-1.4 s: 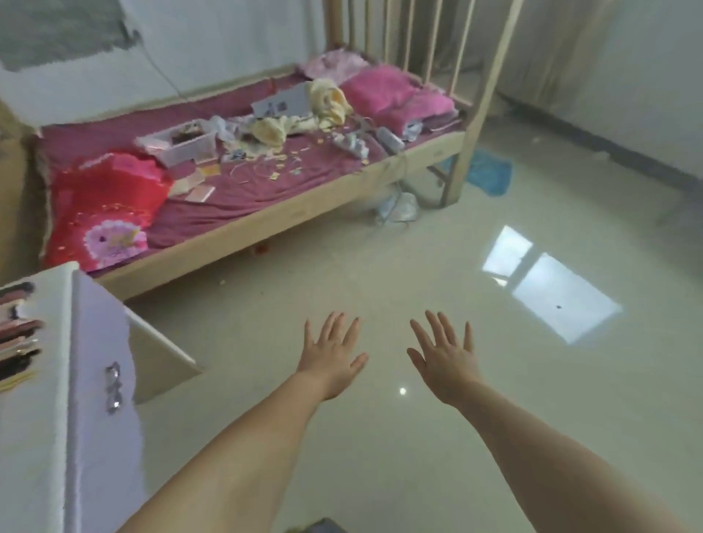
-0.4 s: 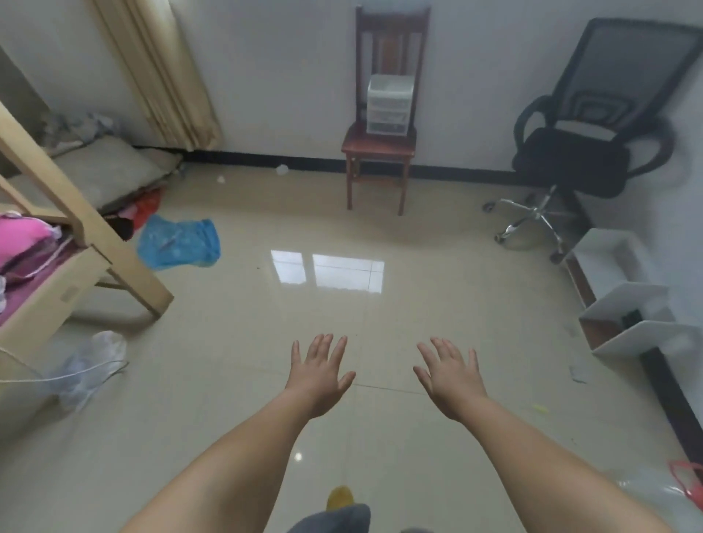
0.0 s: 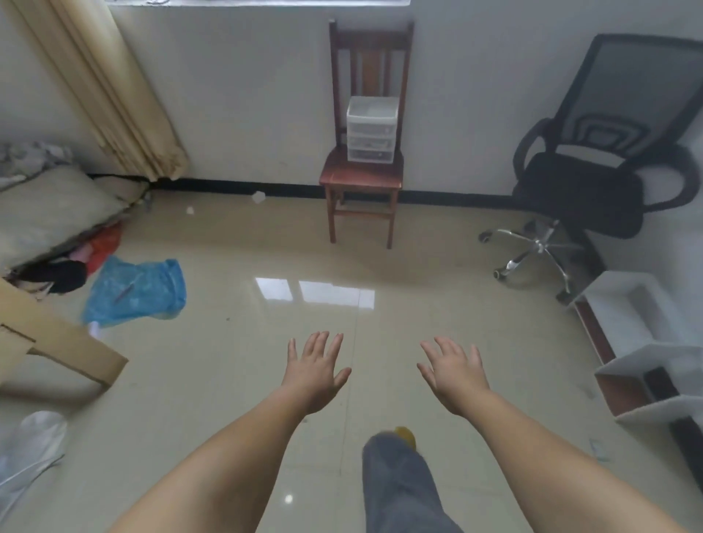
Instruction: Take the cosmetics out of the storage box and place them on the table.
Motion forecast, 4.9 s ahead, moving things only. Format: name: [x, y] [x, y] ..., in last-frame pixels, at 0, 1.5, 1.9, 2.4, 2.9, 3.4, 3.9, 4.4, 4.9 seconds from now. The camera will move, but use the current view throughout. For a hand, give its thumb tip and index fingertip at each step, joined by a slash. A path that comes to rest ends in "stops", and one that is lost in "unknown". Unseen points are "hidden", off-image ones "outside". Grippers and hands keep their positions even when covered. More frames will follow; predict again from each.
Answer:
clear plastic middle drawer: [371, 143] [371, 143] [378, 142] [376, 156] [368, 147] [368, 147] [369, 147] [370, 135] [372, 119]
clear rectangular makeup case: hidden hidden hidden [361, 132] [360, 143] [361, 149] [357, 160] [359, 149] [345, 130]
white square compact: hidden hidden hidden [379, 154] [377, 155] [376, 158] [376, 174] [377, 162] [361, 140]
left hand: [346, 362]/[336, 328] [356, 122]/[354, 112] [354, 132]/[363, 119] [352, 134]/[363, 117] [355, 150]/[368, 147] [360, 155]/[365, 144] [357, 159]/[357, 161] [359, 151]/[362, 144] [345, 133]/[343, 127]
right hand: [420, 360]/[424, 339] [376, 131]/[379, 136] [374, 145]/[372, 142] [368, 164]/[369, 163] [376, 143]/[375, 144] [372, 149]/[376, 143] [370, 157]/[375, 162] [370, 148]/[376, 143] [357, 129]/[357, 126]

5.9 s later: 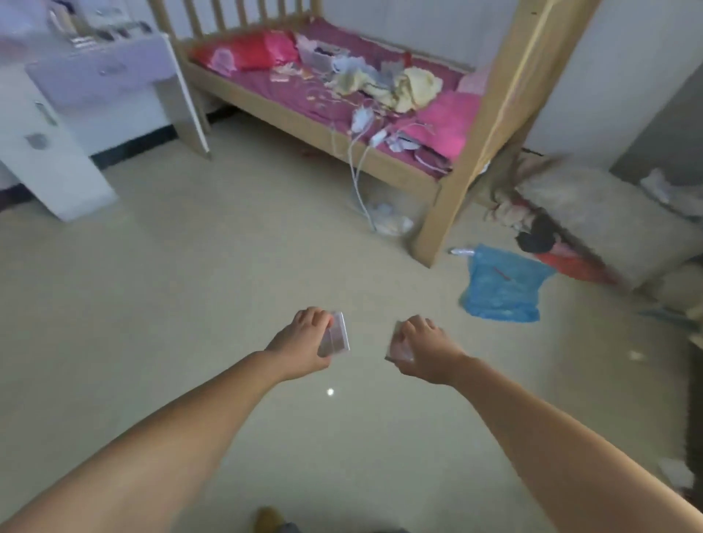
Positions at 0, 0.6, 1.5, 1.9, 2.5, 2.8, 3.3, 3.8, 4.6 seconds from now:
clear rectangular makeup case: [335, 334] [27, 292] outside [15, 61] [13, 30] [21, 28] [31, 34] [24, 30] hidden
white square compact: [400, 344] [98, 267] [44, 98] [47, 57] [34, 23] [35, 22] [44, 28] [40, 23] hidden
left hand: [328, 353]/[325, 327] [38, 315]/[29, 295] [12, 125]/[4, 117] [26, 82]/[18, 75] [26, 49]/[19, 43] [32, 46]/[31, 43] [44, 52]/[38, 48] [48, 8]/[50, 2] [80, 114]/[104, 111]
right hand: [397, 352]/[402, 330] [107, 271]/[114, 262] [58, 111]/[62, 110] [59, 71]/[67, 73] [48, 43]/[52, 40] [47, 38]/[53, 41] [56, 47]/[59, 48] [64, 10]/[75, 6] [55, 134]/[74, 137]

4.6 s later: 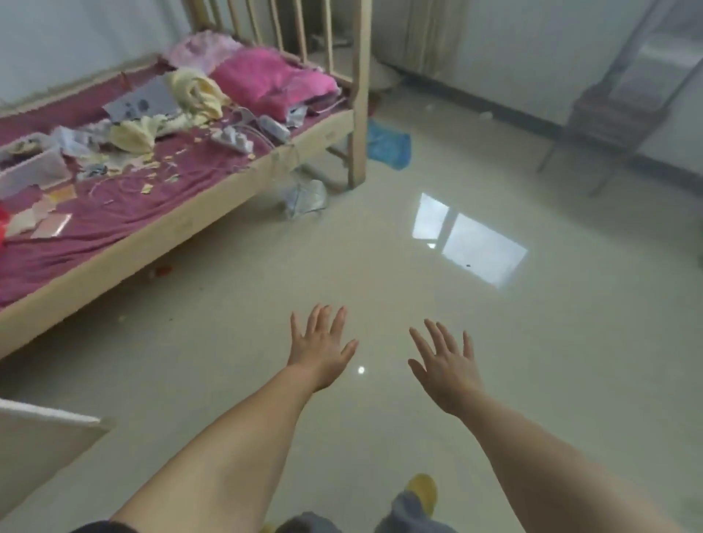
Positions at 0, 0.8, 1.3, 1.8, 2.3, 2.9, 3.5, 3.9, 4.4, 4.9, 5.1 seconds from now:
peach four-pan palette: hidden hidden hidden hidden hidden hidden [648, 70] [636, 89] [622, 110] stops
black nine-pan eyeshadow palette: hidden hidden hidden hidden hidden hidden [672, 51] [672, 51] [658, 71] [665, 63] [665, 64]
left hand: [353, 336]/[341, 302] [595, 209]/[592, 188] [630, 137]/[625, 123] [638, 85]/[632, 78] [647, 52]/[646, 48] [636, 71]/[653, 59] [635, 71]/[654, 58] [639, 76]/[648, 77] [615, 110]/[624, 103] [620, 101]/[609, 108] [623, 103]/[614, 105]
right hand: [412, 356]/[414, 324] [651, 234]/[660, 223] [679, 155]/[682, 152] [681, 98]/[682, 98] [663, 68]/[664, 72] [637, 98]/[635, 102] [623, 112]/[622, 114] [641, 98]/[634, 97] [634, 112]/[636, 107] [637, 102]/[636, 112] [637, 103]/[637, 110]

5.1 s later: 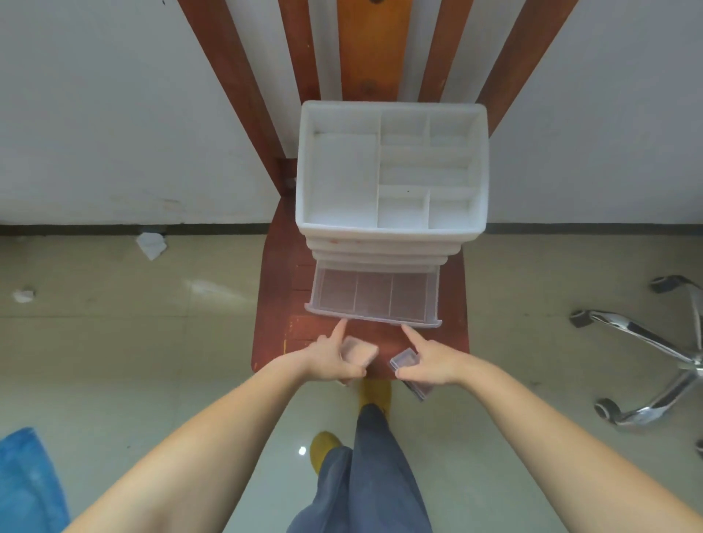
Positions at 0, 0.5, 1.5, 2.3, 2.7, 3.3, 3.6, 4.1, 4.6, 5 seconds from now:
clear plastic bottom drawer: [375, 297] [378, 268] hidden hidden hidden hidden hidden hidden hidden hidden
peach four-pan palette: [357, 354] [357, 300] outside hidden hidden hidden hidden hidden hidden hidden
black nine-pan eyeshadow palette: [410, 369] [408, 305] outside hidden hidden hidden hidden hidden hidden hidden
left hand: [363, 374]/[345, 317] [355, 320]/[347, 260] outside unknown
right hand: [396, 371]/[402, 322] [395, 311]/[401, 266] outside unknown

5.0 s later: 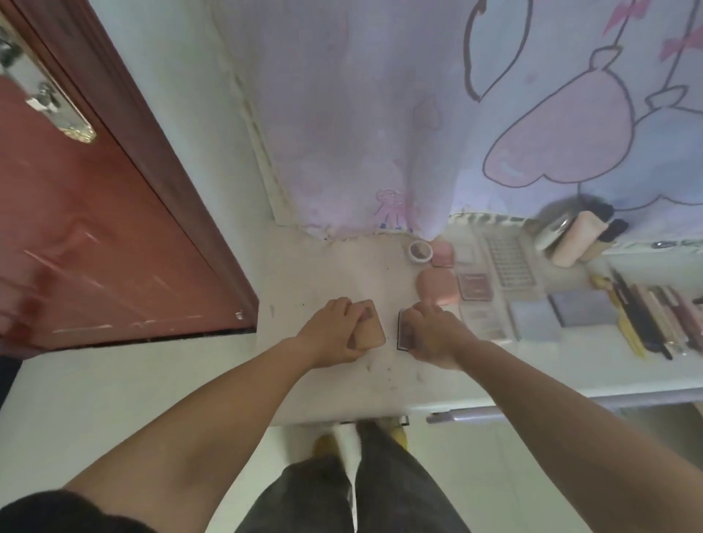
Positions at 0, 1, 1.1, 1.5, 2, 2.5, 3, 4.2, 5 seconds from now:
peach four-pan palette: [367, 326] [336, 313] [336, 304] [317, 278] [295, 257] stops
black nine-pan eyeshadow palette: [408, 331] [416, 331] [416, 331] [416, 331] [416, 331] [416, 331] [398, 323] [288, 308] [281, 307]
left hand: [363, 349]/[364, 303] [316, 290]/[341, 302] [313, 289]/[340, 296] [290, 278]/[310, 274] [269, 265]/[279, 268] [320, 297]/[327, 280] [377, 314]/[388, 312] [262, 311]/[267, 304] [416, 294]/[432, 286]
right hand: [409, 349]/[405, 317] [335, 307]/[336, 289] [340, 266]/[338, 269] [336, 246]/[327, 247] [310, 230]/[306, 233] [372, 272]/[368, 272] [405, 341]/[399, 313] [289, 260]/[287, 263] [433, 304]/[425, 277]

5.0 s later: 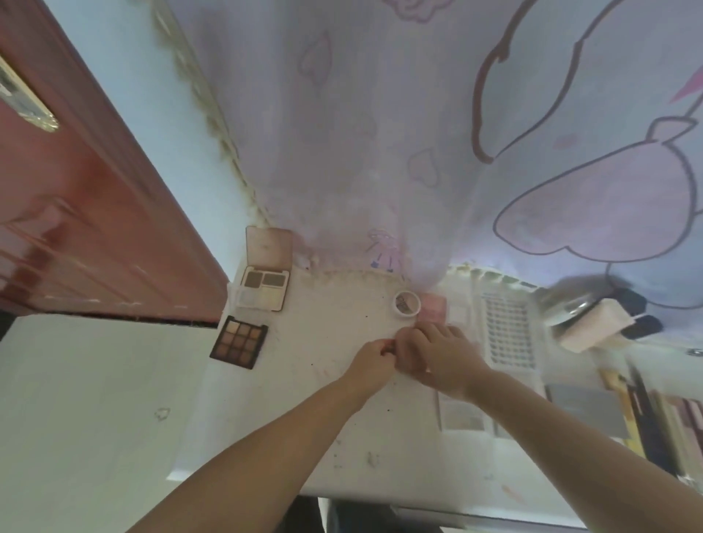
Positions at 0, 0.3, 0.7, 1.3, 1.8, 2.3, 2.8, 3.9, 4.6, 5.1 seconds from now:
round pink powder compact: [410, 351] [357, 342] [242, 377] [225, 406] [206, 406] stops
small round concealer pot: [406, 304] [406, 304] [406, 304] [406, 304] [408, 303] [379, 305] [336, 330] [325, 265] [318, 270] [318, 270]
small round clear lid with lettering: [406, 303] [406, 303] [406, 303] [406, 303] [408, 301] [383, 300] [343, 325] [350, 271] stops
small pink square blush case: [433, 309] [433, 309] [433, 309] [433, 309] [433, 309] [433, 309] [433, 309] [433, 309] [423, 313] [345, 321]
left hand: [389, 357]/[410, 350] [340, 327]/[369, 341] [215, 361]/[249, 367] [190, 394]/[205, 392] [361, 329]/[374, 315] [363, 291]/[389, 303] [342, 308]/[356, 333] [327, 272]/[308, 249] [403, 317]/[410, 316] [330, 310]/[354, 319]
right hand: [408, 371]/[406, 334] [351, 369]/[356, 331] [244, 325]/[243, 328] [215, 347]/[216, 353] [402, 304]/[402, 305] [369, 298]/[376, 289] [342, 339]/[328, 311] [348, 282]/[359, 264] [416, 322]/[417, 304] [345, 319]/[343, 305]

